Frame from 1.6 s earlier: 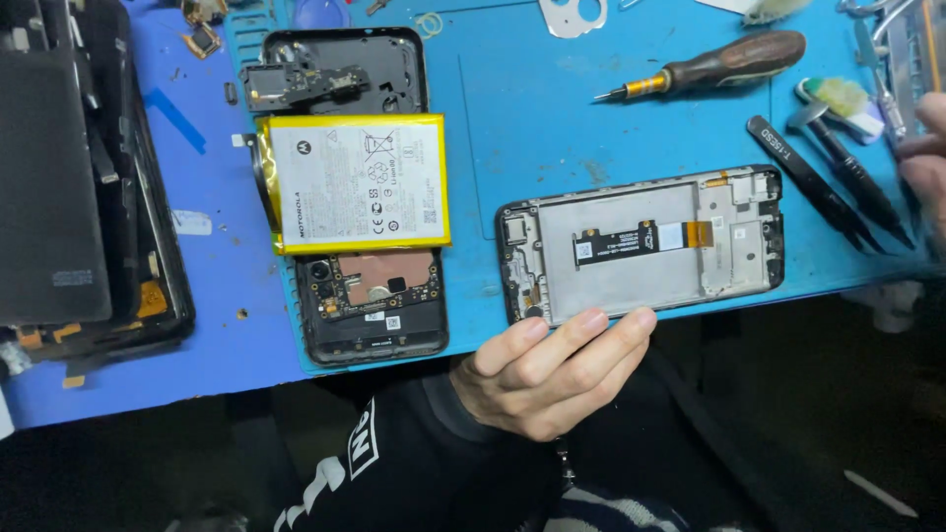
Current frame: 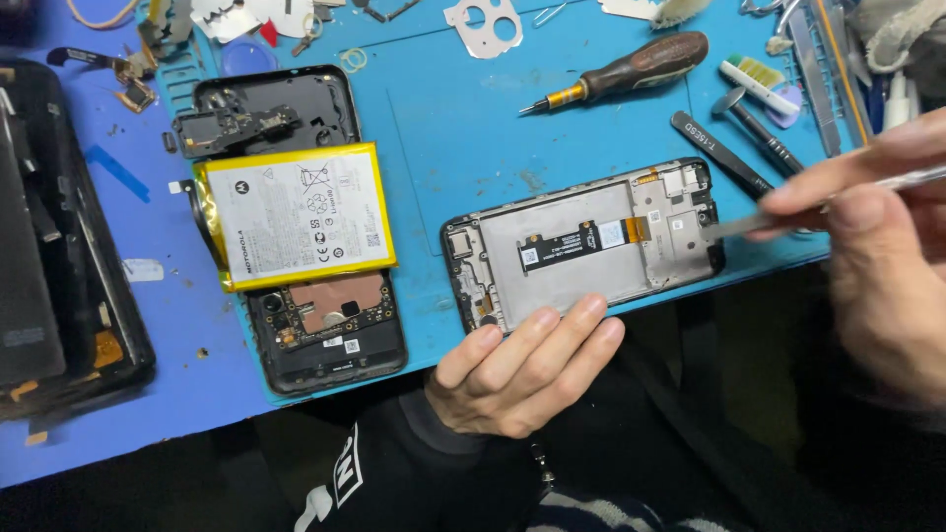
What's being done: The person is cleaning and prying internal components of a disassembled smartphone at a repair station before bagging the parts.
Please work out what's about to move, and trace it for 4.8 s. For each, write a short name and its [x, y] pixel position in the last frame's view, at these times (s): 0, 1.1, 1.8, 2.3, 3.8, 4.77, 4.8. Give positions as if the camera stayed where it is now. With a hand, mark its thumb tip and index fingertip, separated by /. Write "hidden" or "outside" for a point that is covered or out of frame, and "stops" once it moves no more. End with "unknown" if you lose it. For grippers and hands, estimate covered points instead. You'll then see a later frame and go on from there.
metal scalpel scraper: [835, 199] [714, 193] [712, 194] [706, 195] [678, 202] [670, 213] [676, 213]
left hand: [579, 350]/[615, 325] [571, 344]/[601, 306] [575, 346]/[604, 306] [575, 354]/[606, 310] [570, 352]/[598, 310] [564, 354]/[591, 316] [563, 354]/[590, 317]
right hand: [873, 190]/[893, 172] [710, 192]/[724, 187] [706, 187]/[727, 185] [705, 185]/[715, 181] [675, 187]/[692, 190] [667, 196]/[688, 199] [669, 196]/[688, 199]

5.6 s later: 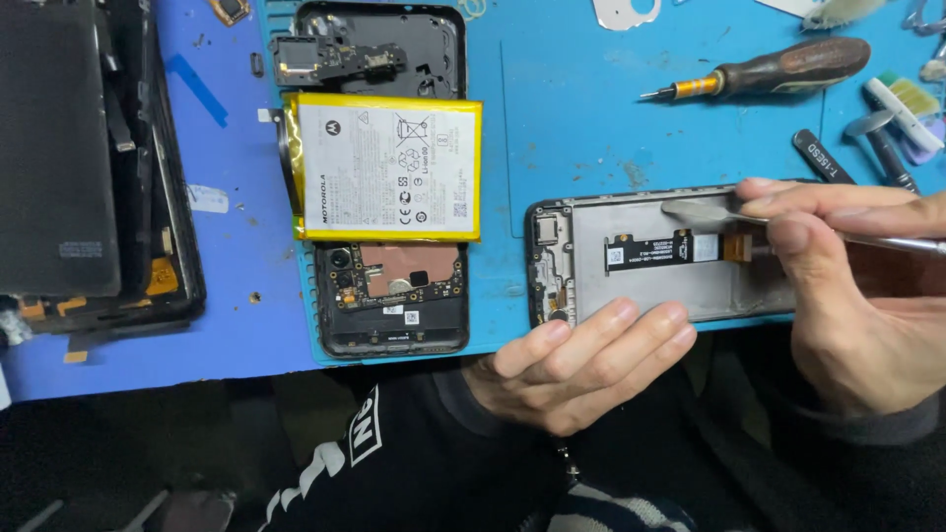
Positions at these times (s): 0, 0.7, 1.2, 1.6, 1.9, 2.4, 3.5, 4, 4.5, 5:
metal scalpel scraper: [816, 232] [793, 237] [814, 239] outside outside stops
short white toothbrush with green bristles: [903, 111] [903, 111] [903, 111] [903, 111] [903, 111] outside [782, 131] [599, 198] [601, 234] [786, 147]
left hand: [635, 359]/[673, 325] [630, 361]/[671, 326] [633, 365]/[677, 328] [648, 367]/[697, 334] [658, 365]/[697, 336] [643, 379]/[692, 339] [613, 370]/[677, 339] stops
right hand: [775, 204]/[783, 217] [761, 213]/[788, 222] [817, 194]/[848, 191] unknown

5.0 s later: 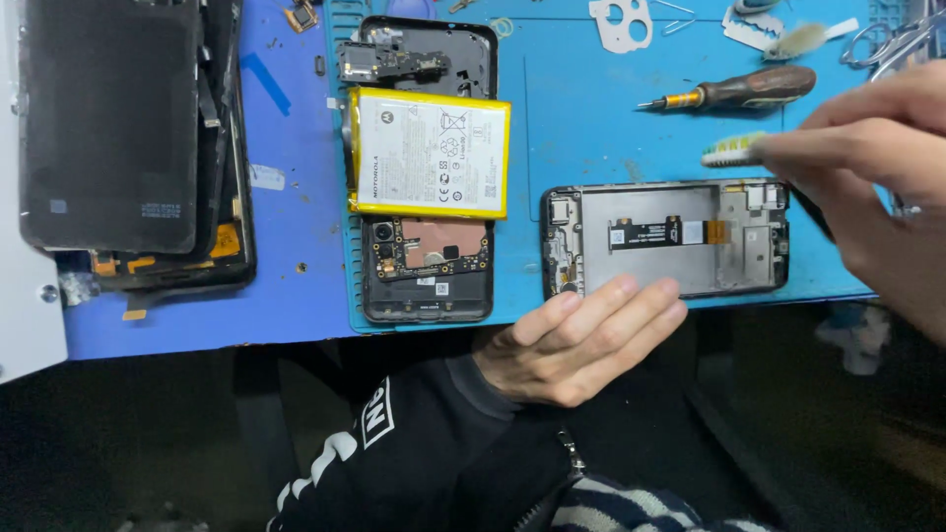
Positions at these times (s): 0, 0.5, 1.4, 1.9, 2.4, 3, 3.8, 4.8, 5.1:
phone display frame with flex cable: [664, 239] [664, 239] [664, 239] [664, 239] [664, 239] [664, 239] [701, 217] [404, 291] [367, 292]
short white toothbrush with green bristles: [739, 151] [711, 231] [714, 150] [666, 201] outside outside stops
gray cloth rag: outside outside outside outside outside outside outside outside [914, 116]
left hand: [624, 336]/[674, 299] [633, 339]/[677, 301] [641, 341]/[677, 302] [641, 337]/[687, 299] [708, 335]/[684, 195] [720, 415]/[748, 355] [758, 317]/[822, 148] [542, 390]/[396, 223] [467, 382]/[323, 218]
right hand: [750, 203]/[727, 179] [768, 229]/[739, 213] [748, 180]/[734, 163] [754, 211]/[726, 181] outside outside outside outside unknown

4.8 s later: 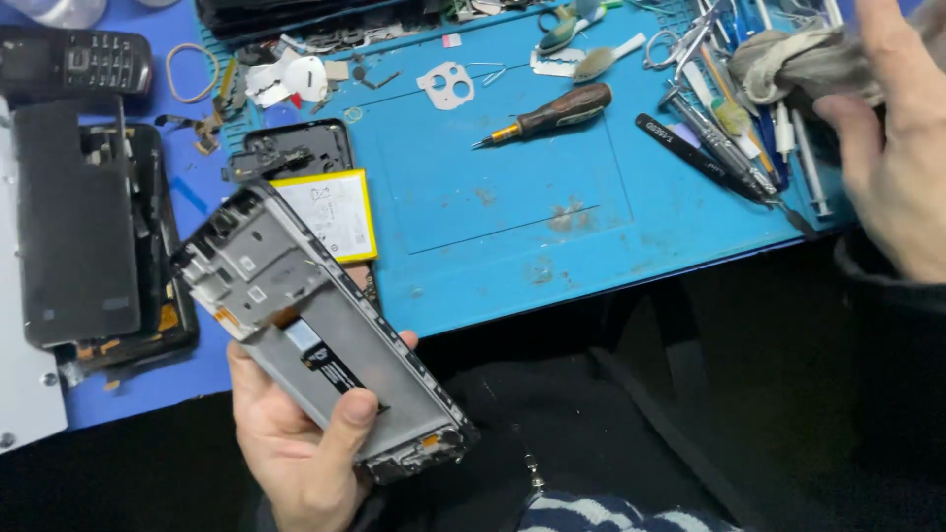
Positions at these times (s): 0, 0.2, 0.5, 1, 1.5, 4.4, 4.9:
phone display frame with flex cable: [322, 337] [295, 344] [278, 355] [258, 357] [268, 364] [429, 264] [429, 264]
gray cloth rag: [813, 62] [746, 134] [663, 222] [490, 175] [486, 190] hidden hidden
left hand: [362, 373]/[273, 285] [317, 375]/[236, 290] [305, 388]/[202, 305] [293, 394]/[196, 322] [315, 400]/[208, 322] unknown

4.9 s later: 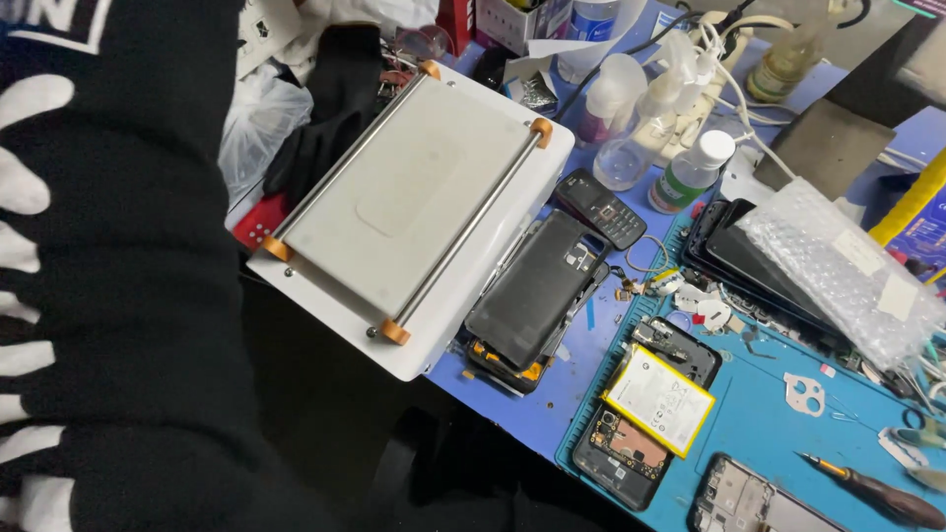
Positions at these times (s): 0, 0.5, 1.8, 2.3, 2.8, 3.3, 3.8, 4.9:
white plastic bag: [263, 130] [469, 133] [602, 512] [562, 455] [452, 460] outside [510, 512] [486, 457]

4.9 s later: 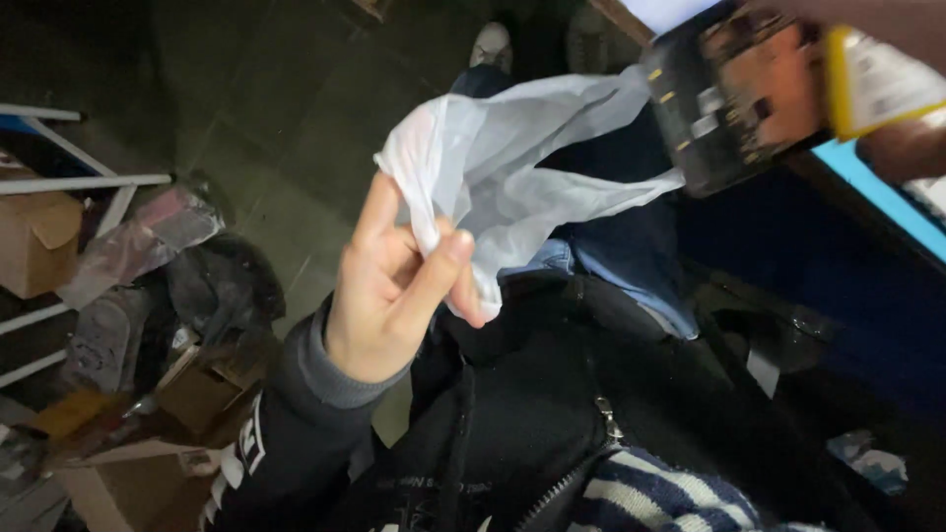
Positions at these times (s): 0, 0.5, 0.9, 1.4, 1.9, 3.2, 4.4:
white plastic bag: [510, 163] [481, 183] [595, 133] [493, 284] [484, 261] [476, 251] [456, 278]
phone back housing with yellow battery and boards: hidden [550, 236] [499, 211] [458, 190] hidden [501, 179] [467, 232]
left hand: [461, 240]/[426, 133] [504, 260]/[474, 115] [553, 242]/[557, 43] [385, 417]/[394, 184] [424, 360]/[430, 210] [394, 359]/[395, 211] [398, 368]/[373, 196]

